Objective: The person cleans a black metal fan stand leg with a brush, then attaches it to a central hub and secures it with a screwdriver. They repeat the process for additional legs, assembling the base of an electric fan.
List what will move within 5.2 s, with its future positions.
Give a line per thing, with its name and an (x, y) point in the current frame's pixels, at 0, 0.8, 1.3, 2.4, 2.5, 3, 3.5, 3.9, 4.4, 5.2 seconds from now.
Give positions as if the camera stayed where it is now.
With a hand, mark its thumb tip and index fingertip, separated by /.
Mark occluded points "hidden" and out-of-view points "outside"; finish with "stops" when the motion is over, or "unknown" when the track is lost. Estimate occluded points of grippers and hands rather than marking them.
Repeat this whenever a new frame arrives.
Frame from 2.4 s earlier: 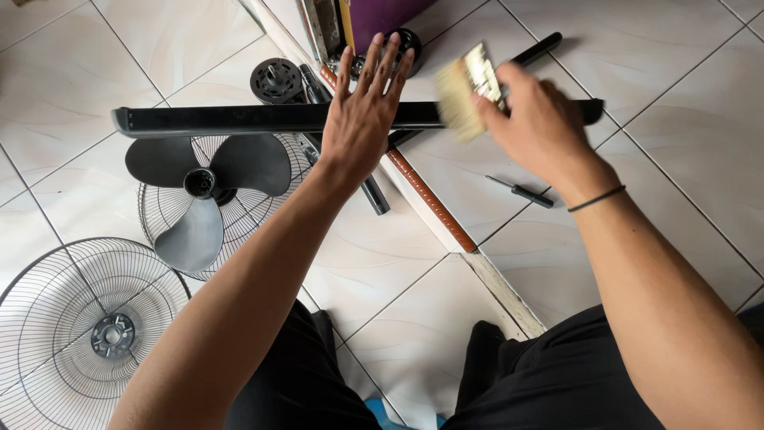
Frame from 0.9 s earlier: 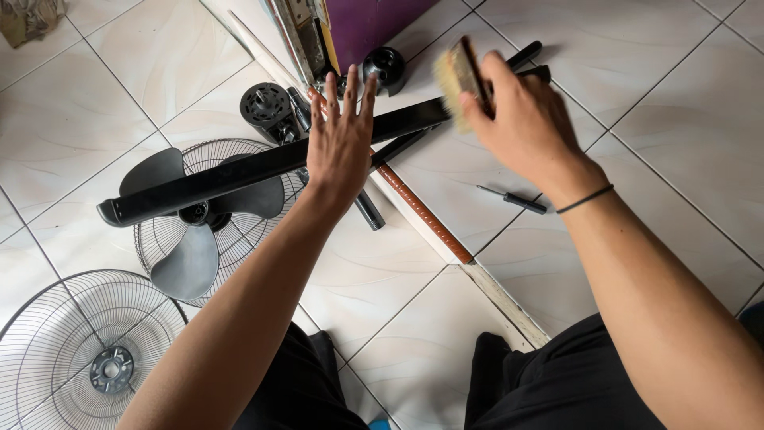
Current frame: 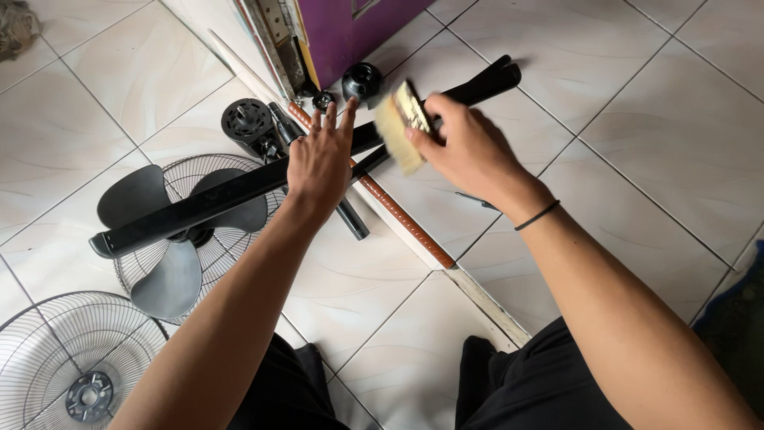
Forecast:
black metal fan stand leg: (316, 159) (312, 155) (321, 155) (354, 148) (354, 147) (373, 155) (373, 155) (372, 157) (371, 159) (346, 147)
wide pale-bristled brush: (405, 123) (534, 71) (475, 93) (391, 116) (392, 122) (396, 102) (400, 109) (391, 127) (395, 130) (422, 107)
left hand: (319, 150)/(349, 99) (317, 140)/(341, 110) (318, 143)/(347, 108) (352, 156)/(358, 122) (365, 152)/(364, 134) (380, 168)/(379, 164) (380, 168)/(379, 162) (382, 168)/(383, 163) (374, 165)/(373, 166) (331, 148)/(362, 111)
right hand: (415, 135)/(435, 130) (528, 81)/(550, 63) (468, 108)/(484, 89) (400, 132)/(418, 110) (403, 135)/(423, 116) (400, 117)/(423, 103) (408, 130)/(429, 116) (400, 143)/(416, 129) (402, 146)/(419, 130) (421, 124)/(441, 117)

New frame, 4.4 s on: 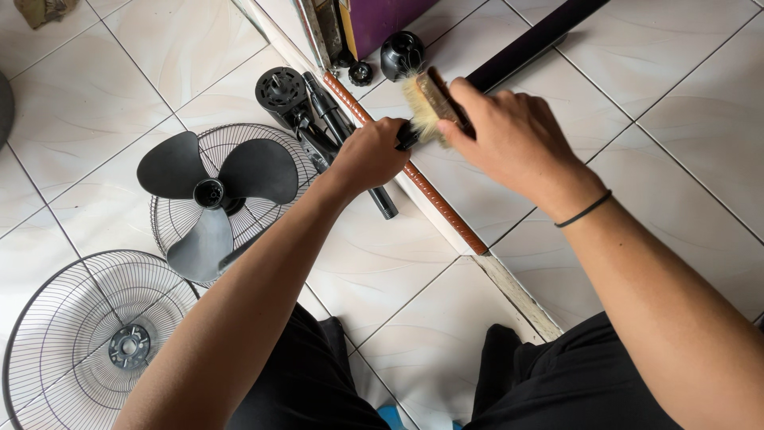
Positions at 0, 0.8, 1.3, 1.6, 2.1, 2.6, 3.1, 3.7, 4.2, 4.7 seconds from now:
black metal fan stand leg: (400, 137) (374, 124) (369, 118) (354, 115) (354, 115) (344, 120) (333, 121) (337, 127) stops
wide pale-bristled brush: (432, 106) (463, 82) (448, 97) (446, 89) (442, 107) (545, 68) (551, 60) (446, 112) (439, 108) (454, 98)
left hand: (404, 144)/(402, 145) (359, 124)/(393, 84) (358, 108)/(399, 77) (348, 104)/(393, 71) (345, 105)/(389, 68) (334, 100)/(382, 62) (339, 109)/(387, 67) (351, 114)/(393, 70) (362, 120)/(392, 70) (353, 117)/(392, 67)
right hand: (439, 125)/(459, 107) (462, 100)/(484, 94) (450, 107)/(472, 102) (448, 102)/(475, 101) (452, 120)/(474, 115) (546, 80)/(569, 77) (547, 83)/(564, 73) (450, 131)/(463, 119) (445, 123)/(459, 115) (460, 110)/(477, 101)

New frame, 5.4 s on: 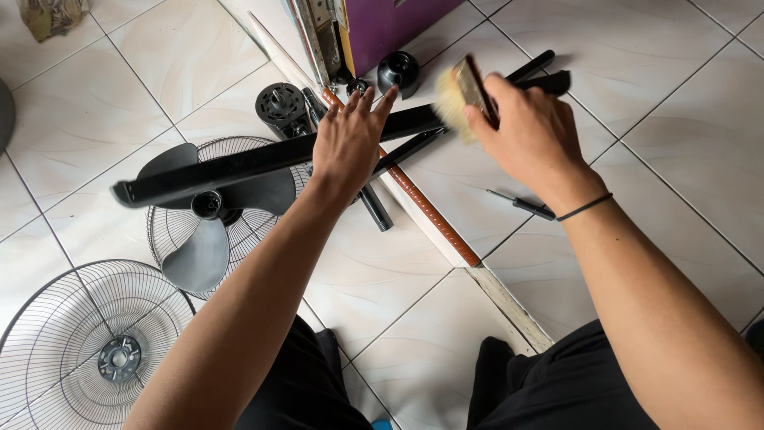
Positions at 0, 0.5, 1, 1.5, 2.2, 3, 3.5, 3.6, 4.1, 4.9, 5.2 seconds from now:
black metal fan stand leg: (346, 137) (354, 136) (357, 135) (382, 137) (397, 143) (405, 153) (398, 159) (395, 160) (371, 151) (363, 147) (355, 148)
wide pale-bristled brush: (467, 98) (444, 116) (432, 126) (440, 105) (419, 128) (438, 100) (465, 93) (447, 110) (458, 110) (519, 91) (553, 79)
left hand: (357, 133)/(391, 88) (361, 132)/(390, 86) (362, 132)/(384, 79) (383, 143)/(393, 127) (409, 157)/(408, 156) (420, 174)/(425, 160) (415, 179)/(423, 166) (413, 179)/(421, 167) (374, 157)/(392, 124) (364, 137)/(390, 109) (357, 141)/(386, 110)
right hand: (467, 112)/(491, 112) (451, 126)/(475, 123) (443, 139)/(457, 139) (438, 118)/(465, 117) (431, 140)/(455, 129) (436, 113)/(463, 115) (459, 106)/(486, 106) (451, 122)/(480, 122) (454, 122)/(475, 119) (520, 101)/(541, 110) (553, 88)/(573, 93)

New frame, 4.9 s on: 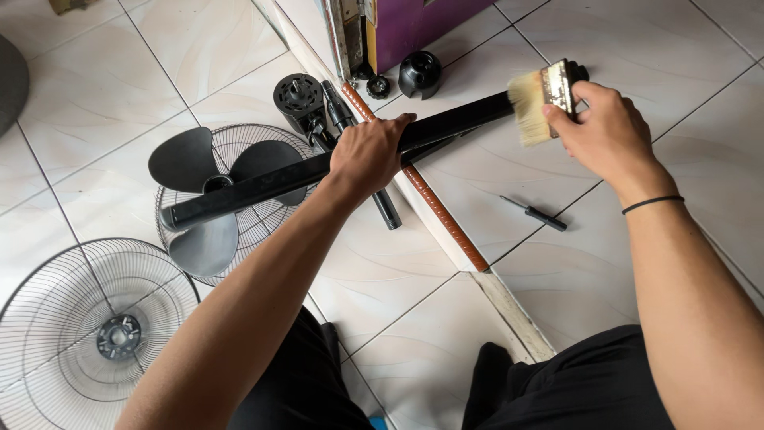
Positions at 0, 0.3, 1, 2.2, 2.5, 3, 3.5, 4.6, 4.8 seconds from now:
black metal fan stand leg: (380, 146) (372, 146) (367, 153) (388, 149) (391, 157) (444, 190) (447, 171) (388, 138) (393, 136)
wide pale-bristled brush: (544, 100) (579, 91) (522, 108) (478, 111) (491, 82) (510, 64) (512, 74) (524, 107) (491, 120)
left hand: (382, 135)/(410, 109) (375, 139)/(405, 110) (372, 143)/(404, 113) (378, 151)/(407, 117) (388, 156)/(410, 129) (446, 217)/(470, 205) (433, 191)/(437, 164) (407, 148)/(403, 141) (407, 145)/(407, 132)
right hand: (545, 111)/(564, 121) (578, 101)/(597, 107) (516, 122)/(531, 123) (478, 124)/(501, 130) (495, 101)/(523, 111) (518, 91)/(537, 91) (516, 90)/(535, 95) (521, 118)/(544, 127) (504, 133)/(517, 144)

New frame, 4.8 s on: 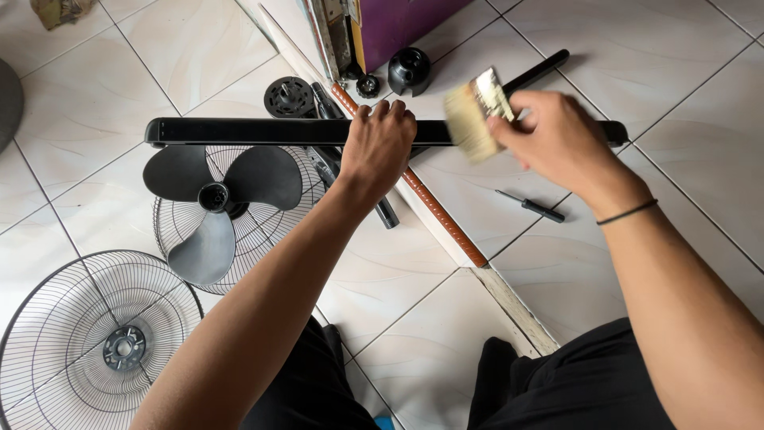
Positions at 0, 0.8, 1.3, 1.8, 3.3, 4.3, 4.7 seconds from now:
black metal fan stand leg: (384, 133) (390, 133) (379, 137) (376, 143) (367, 138) (378, 136) (367, 135)
wide pale-bristled brush: (480, 112) (468, 124) (474, 111) (496, 101) (509, 100) (479, 101) (483, 99)
left hand: (399, 141)/(399, 128) (389, 129)/(411, 82) (393, 133)/(416, 84) (390, 143)/(424, 89) (382, 135)/(413, 87) stops
right hand: (493, 124)/(507, 135) (477, 138)/(491, 149) (483, 124)/(497, 130) (493, 113)/(514, 116) (505, 108)/(533, 113) (482, 111)/(505, 116) (491, 111)/(512, 123)

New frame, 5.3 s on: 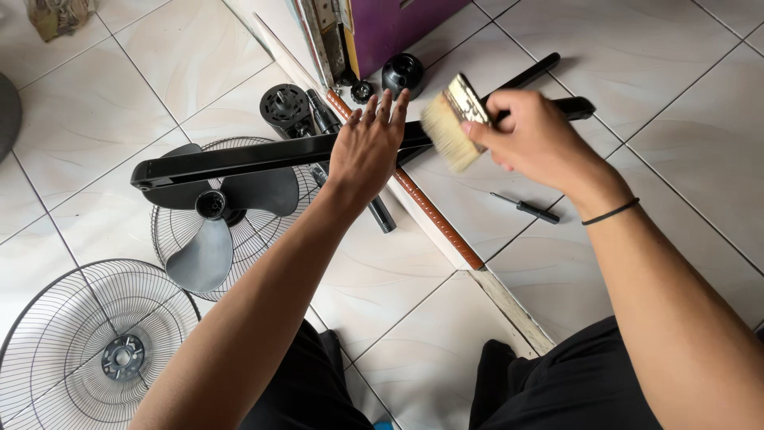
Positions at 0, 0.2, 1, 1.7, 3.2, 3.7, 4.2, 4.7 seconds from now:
wide pale-bristled brush: (457, 119) (479, 101) (538, 94) (489, 106) (451, 128) (475, 116) (450, 131) (452, 115)
left hand: (381, 137)/(403, 90) (377, 139)/(401, 93) (362, 138)/(389, 92) (370, 138)/(396, 91) (384, 144)/(408, 102) stops
right hand: (465, 129)/(494, 141) (481, 113)/(507, 120) (540, 104)/(563, 113) (487, 124)/(503, 123) (461, 138)/(485, 148) (478, 128)/(506, 134) (459, 141)/(481, 153) (465, 126)/(489, 133)

